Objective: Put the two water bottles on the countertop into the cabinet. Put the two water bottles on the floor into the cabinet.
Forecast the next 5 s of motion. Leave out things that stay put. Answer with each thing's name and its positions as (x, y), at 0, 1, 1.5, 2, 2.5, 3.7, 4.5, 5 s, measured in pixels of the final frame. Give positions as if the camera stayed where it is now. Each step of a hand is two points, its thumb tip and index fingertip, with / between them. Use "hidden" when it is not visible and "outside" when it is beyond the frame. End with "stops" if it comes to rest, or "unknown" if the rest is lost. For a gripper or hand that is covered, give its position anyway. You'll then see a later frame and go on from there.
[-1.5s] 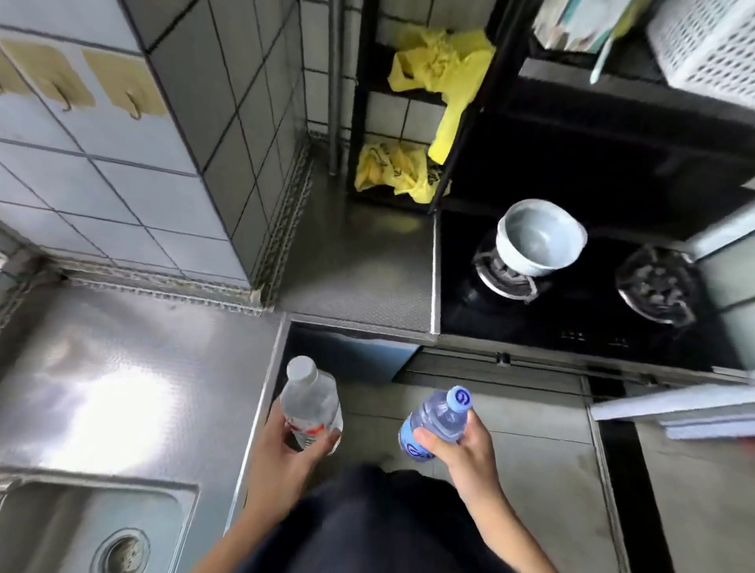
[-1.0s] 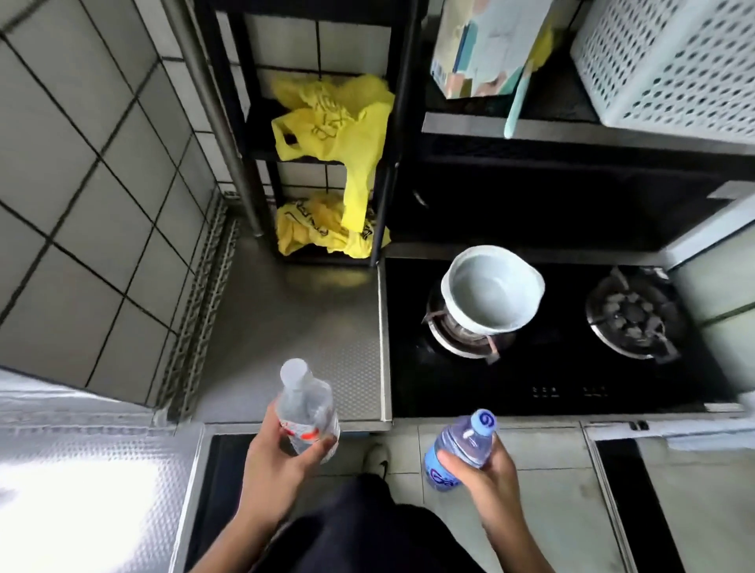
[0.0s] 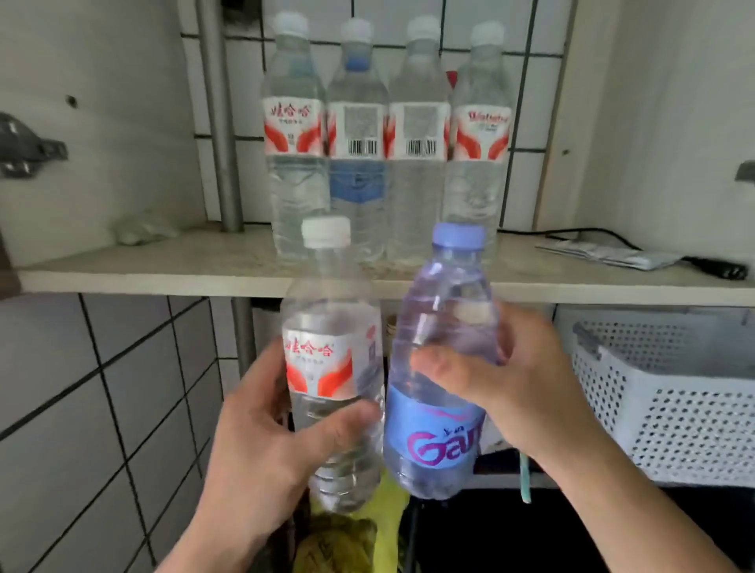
clear water bottle with white cap and red-white label: (333, 369) (279, 136) (278, 131) (278, 131) hidden hidden hidden hidden
purple-blue Ganten water bottle: (442, 364) (388, 179) (385, 178) (385, 178) hidden hidden hidden hidden
left hand: (374, 415)/(335, 347) (310, 238)/(254, 142) (298, 244)/(251, 178) outside outside unknown
right hand: (416, 362)/(413, 333) (338, 235)/(381, 142) (381, 239)/(399, 189) outside outside outside unknown

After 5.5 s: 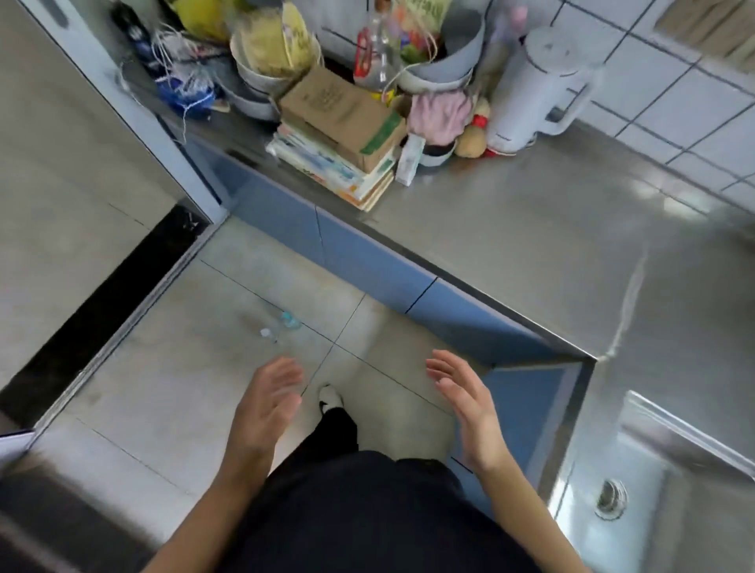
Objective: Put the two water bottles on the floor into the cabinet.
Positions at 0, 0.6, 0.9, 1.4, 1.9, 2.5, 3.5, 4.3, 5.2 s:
clear water bottle with white cap and red-white label: (271, 337) (271, 337) (271, 337) (271, 337) (263, 327) (201, 315) (263, 116) (382, 245) outside
teal water bottle with teal cap: (290, 320) (290, 320) (290, 320) (290, 320) (280, 314) (258, 255) (407, 177) (411, 406) outside
left hand: (297, 395)/(299, 360) (202, 311)/(196, 297) (223, 293)/(205, 288) (280, 344)/(258, 341) (273, 327)/(262, 326) (222, 312)/(209, 316) (283, 144)/(272, 123) (371, 274)/(391, 251) outside
right hand: (436, 379)/(426, 355) (302, 262)/(299, 257) (280, 274)/(275, 261) (301, 320)/(296, 303) (282, 327)/(280, 313) (258, 278)/(261, 263) (385, 195)/(406, 187) (387, 385)/(409, 402) outside

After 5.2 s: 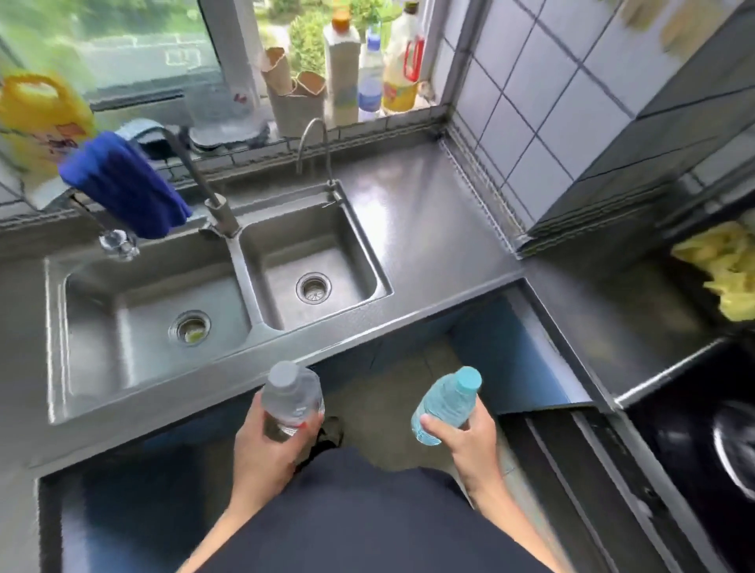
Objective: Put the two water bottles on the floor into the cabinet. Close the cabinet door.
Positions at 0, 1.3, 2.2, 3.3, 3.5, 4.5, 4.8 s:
clear water bottle with white cap and red-white label: (293, 402) outside hidden hidden hidden hidden hidden
teal water bottle with teal cap: (446, 406) outside hidden hidden hidden hidden hidden
left hand: (318, 421)/(294, 390) outside unknown
right hand: (421, 424)/(437, 403) outside unknown

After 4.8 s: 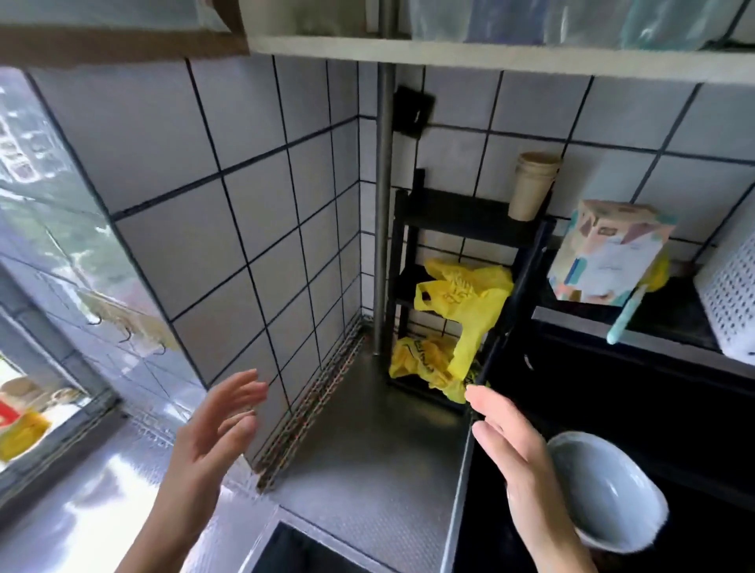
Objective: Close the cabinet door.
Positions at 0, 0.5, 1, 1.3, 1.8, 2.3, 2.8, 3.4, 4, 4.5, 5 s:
blue cabinet door with white bottom strip: (118, 30) (118, 30) outside outside outside outside outside stops
left hand: (254, 422)/(263, 375) outside outside (83, 72)/outside (431, 51)/outside (442, 54)/outside (591, 186)/(591, 37) unknown
right hand: (473, 430)/(461, 391) outside unknown

